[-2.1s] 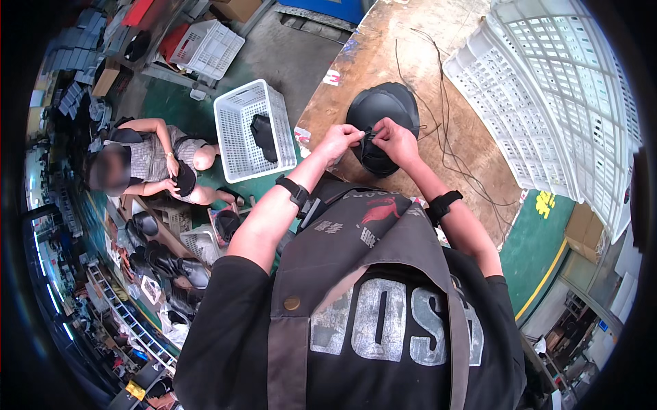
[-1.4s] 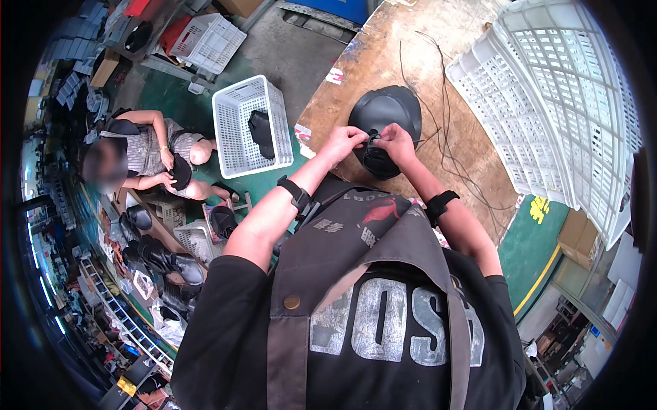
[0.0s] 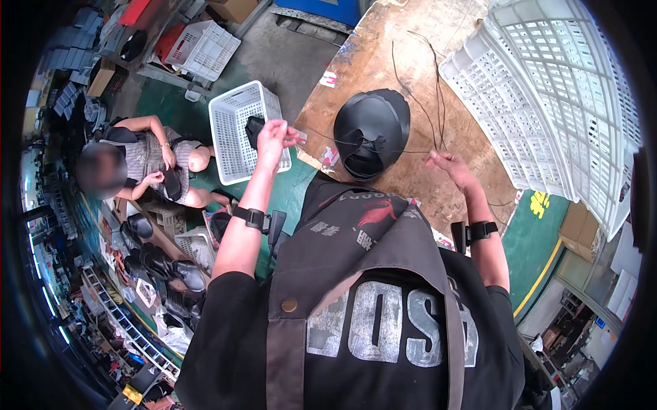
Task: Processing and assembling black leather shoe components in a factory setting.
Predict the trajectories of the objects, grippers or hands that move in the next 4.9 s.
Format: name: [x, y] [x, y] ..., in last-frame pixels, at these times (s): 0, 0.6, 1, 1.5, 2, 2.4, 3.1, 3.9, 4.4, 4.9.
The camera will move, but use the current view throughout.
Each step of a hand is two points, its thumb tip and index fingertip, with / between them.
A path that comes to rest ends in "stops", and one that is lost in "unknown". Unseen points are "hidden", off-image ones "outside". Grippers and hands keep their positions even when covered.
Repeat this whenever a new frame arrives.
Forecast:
black leather shoe upper: [370, 138] [370, 145] [369, 149] [377, 119] [376, 129] [377, 130] [382, 147] [378, 144] stops
thin black shoelace: [368, 145] [368, 127] [373, 131] [385, 136] stops
left hand: [283, 124]/[285, 123] [374, 101]/[376, 101] [373, 123]/[389, 113] [386, 149]/[382, 144] [378, 153]/[377, 149] [373, 147]/[373, 146] [384, 136]/[381, 131] [378, 135]/[373, 134] stops
right hand: [431, 155]/[426, 164] [370, 129]/[369, 118] [373, 125]/[384, 102] [375, 132]/[370, 139] [389, 134]/[389, 131] [389, 130]/[390, 132] [386, 134]/[387, 132] [385, 136]/[385, 133] stops

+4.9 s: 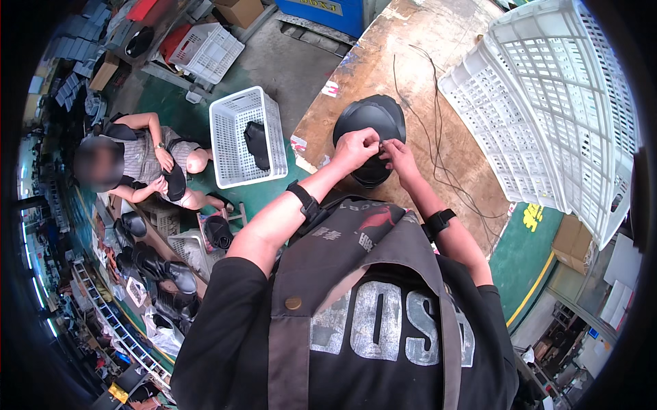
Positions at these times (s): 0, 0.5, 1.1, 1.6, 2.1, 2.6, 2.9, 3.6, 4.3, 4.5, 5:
black leather shoe upper: [375, 154] [372, 143] [375, 140] [378, 102] [387, 73] stops
thin black shoelace: [380, 146] [373, 146] [379, 139] [381, 77] [391, 70] stops
thin black shoelace: hidden hidden hidden hidden hidden [440, 174] [443, 175] [442, 171] [437, 166] [421, 162] [384, 136]
left hand: [376, 144]/[376, 142] [367, 131]/[366, 131] [357, 155]/[366, 133] [358, 96]/[364, 84] [369, 100]/[370, 90] [367, 145]/[370, 143] [366, 146]/[369, 143] [377, 152]/[380, 152] [414, 160]/[425, 148] [415, 169]/[420, 159] [317, 97]/[316, 96]
right hand: [384, 143]/[380, 145] [381, 154]/[382, 151] [395, 165]/[401, 145] [396, 169]/[396, 154] [397, 184]/[399, 159] [444, 177]/[448, 174] [448, 176]/[453, 176] [446, 174]/[450, 173] [439, 164]/[440, 163] [425, 166]/[422, 164] [444, 179]/[439, 178]

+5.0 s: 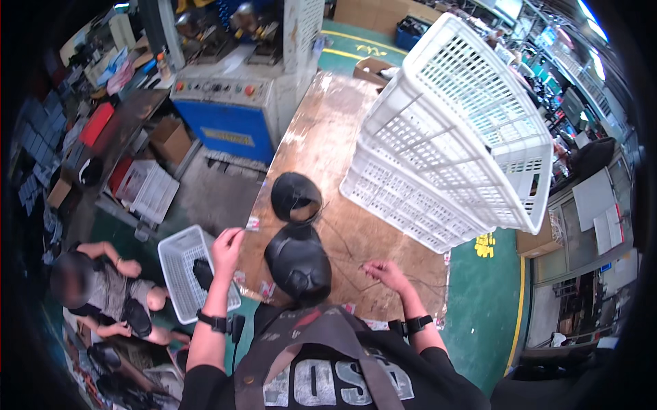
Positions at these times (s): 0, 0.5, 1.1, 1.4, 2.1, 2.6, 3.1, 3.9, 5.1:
thin black shoelace: [303, 252] [303, 242] [297, 251] [295, 266] [298, 269] [254, 238] [244, 239] [245, 250] [246, 256]
left hand: [241, 234]/[241, 233] [237, 235]/[234, 222] [289, 254]/[288, 252] [283, 268]/[281, 266] [295, 273]/[292, 272] [306, 266]/[302, 260] [302, 264]/[300, 262] [303, 265]/[302, 261] [311, 268]/[311, 265]
right hand: [367, 267]/[363, 268] [330, 263]/[324, 248] [311, 257]/[309, 251] [311, 267]/[308, 263] [306, 273]/[303, 266] [310, 266]/[306, 264] [314, 278]/[315, 259] [328, 263]/[327, 266] [327, 262]/[326, 265]

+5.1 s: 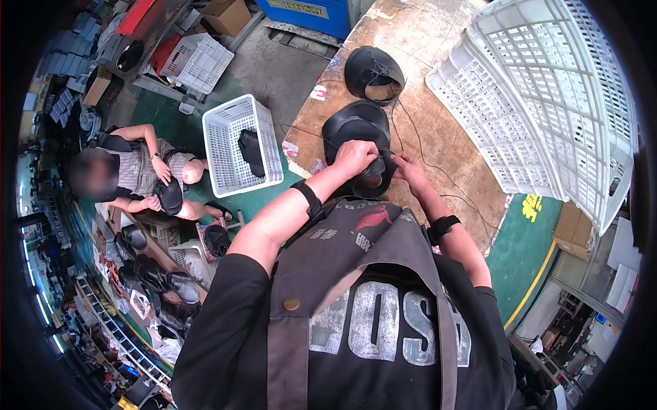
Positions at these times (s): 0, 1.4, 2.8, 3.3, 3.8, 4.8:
thin black shoelace: [302, 130] [398, 153] [368, 156] [356, 140] [355, 137] [331, 134]
left hand: [374, 157]/[374, 154] [366, 162]/[357, 158] [364, 156]/[366, 156] [323, 125]/[326, 124] [332, 104]/[332, 98] [272, 97]/[276, 98]
right hand: [393, 155]/[390, 159] [486, 162]/[481, 158] [372, 160]/[377, 151] [400, 157]/[404, 136] [399, 160]/[404, 150] [410, 151]/[414, 154]

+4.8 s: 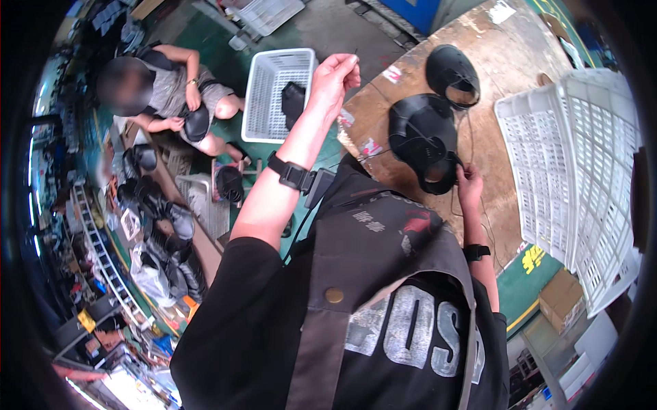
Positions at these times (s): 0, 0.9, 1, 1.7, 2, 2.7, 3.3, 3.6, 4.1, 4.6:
thin black shoelace: [400, 121] [418, 128] [418, 128] [439, 177] [442, 186] [414, 150] [396, 126] [386, 117] [428, 160] [438, 168]
left hand: [355, 60]/[357, 62] [438, 164]/[435, 161] [438, 164]/[436, 160] [414, 164]/[436, 136] [407, 160]/[410, 131] [404, 134]/[406, 129] [319, 57]/[319, 50] [301, 48]/[297, 44] [434, 146]/[435, 143] [430, 164]/[429, 160]
right hand: [458, 165]/[460, 168] [450, 167]/[444, 166] [449, 167]/[443, 166] [463, 195]/[461, 194] [478, 221]/[476, 220] [423, 173]/[437, 172] [434, 174]/[435, 175] [436, 175]/[437, 177] [434, 167]/[437, 171] [442, 165]/[438, 169]

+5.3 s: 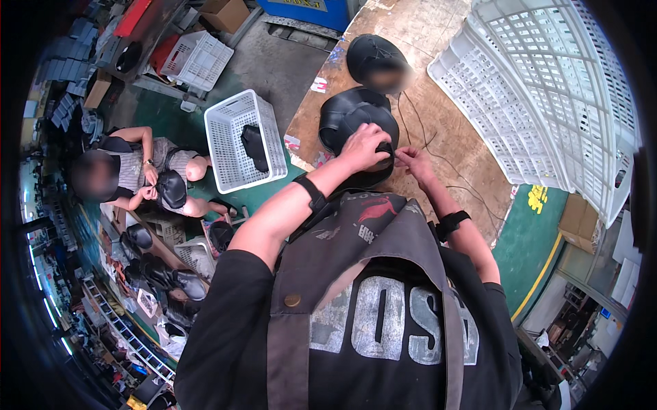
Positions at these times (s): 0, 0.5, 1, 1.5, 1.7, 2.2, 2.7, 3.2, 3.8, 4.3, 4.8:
thin black shoelace: [394, 155] [410, 138] [361, 145] [364, 148] [365, 146] [365, 149] [361, 151] [370, 145] [374, 138] [376, 139] [382, 143]
left hand: [384, 155]/[385, 144] [359, 151]/[351, 147] [355, 141]/[355, 144] [362, 145]/[360, 146] [363, 141]/[364, 142] [339, 138]/[342, 140] [289, 135]/[293, 137] [356, 116]/[359, 117] [368, 107]/[372, 99] [367, 131]/[366, 125] [378, 165]/[377, 161]
right hand: [397, 152]/[395, 153] [488, 135]/[484, 131] [370, 147]/[367, 136] [371, 149]/[373, 140] [372, 147]/[376, 137] [403, 146]/[396, 133] [413, 169]/[411, 173] [400, 133]/[389, 129] [380, 132]/[387, 109] [384, 137]/[383, 120] [384, 149]/[383, 145]

